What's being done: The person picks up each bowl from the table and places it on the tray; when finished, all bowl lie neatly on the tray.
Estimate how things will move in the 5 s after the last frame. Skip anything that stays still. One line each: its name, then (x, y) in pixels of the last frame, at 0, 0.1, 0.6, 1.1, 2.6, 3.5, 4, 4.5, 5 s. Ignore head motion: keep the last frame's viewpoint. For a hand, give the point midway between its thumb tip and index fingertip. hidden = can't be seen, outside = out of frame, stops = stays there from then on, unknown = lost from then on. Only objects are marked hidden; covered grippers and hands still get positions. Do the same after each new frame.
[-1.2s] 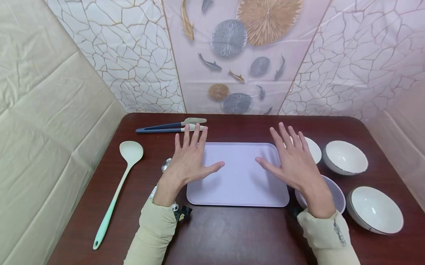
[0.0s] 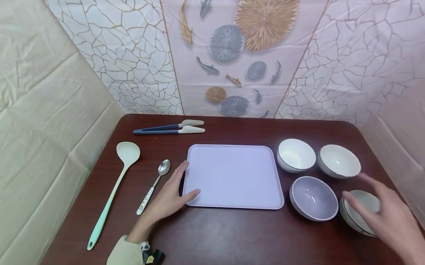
pale green bowl with dark rim: (361, 212) (361, 212) (366, 212) (373, 216) (207, 150) stops
left hand: (199, 174) (197, 179) (195, 184) stops
right hand: (352, 183) (369, 191) (370, 207) (375, 214) (213, 148) (213, 146) (244, 153) (357, 163) (347, 161)

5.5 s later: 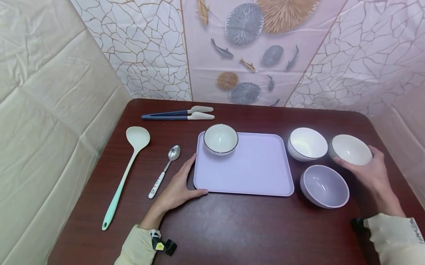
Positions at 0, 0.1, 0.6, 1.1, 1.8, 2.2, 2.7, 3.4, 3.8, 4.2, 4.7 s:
cream bowl with speckled rim: (351, 151) (351, 151) (357, 162) (269, 151) (260, 139) stops
right hand: (356, 152) (356, 152) (358, 162) (275, 151) (265, 140) (265, 140) (266, 138) (304, 184) (340, 192) (332, 190) (331, 189)

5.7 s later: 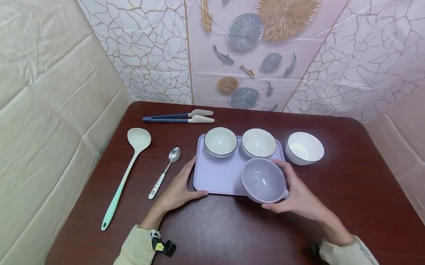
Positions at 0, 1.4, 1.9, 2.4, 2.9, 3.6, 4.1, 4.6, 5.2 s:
purple bowl: (264, 180) (224, 174) stops
white bowl with thin dark rim: (305, 149) (305, 149) (305, 149) (305, 149) (305, 148) (311, 150) (284, 174) (268, 177) (266, 175)
right hand: (271, 182) (232, 174) (270, 175) (323, 150) (313, 149) (318, 152) (292, 176) (275, 179) (274, 177)

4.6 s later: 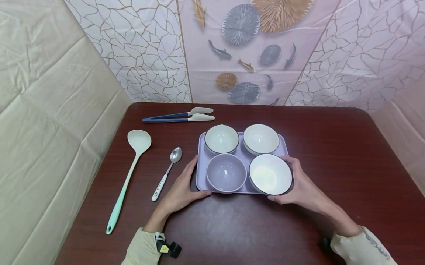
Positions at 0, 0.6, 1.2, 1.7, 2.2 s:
right hand: (278, 176) (277, 174) (277, 173) (282, 150) (281, 134)

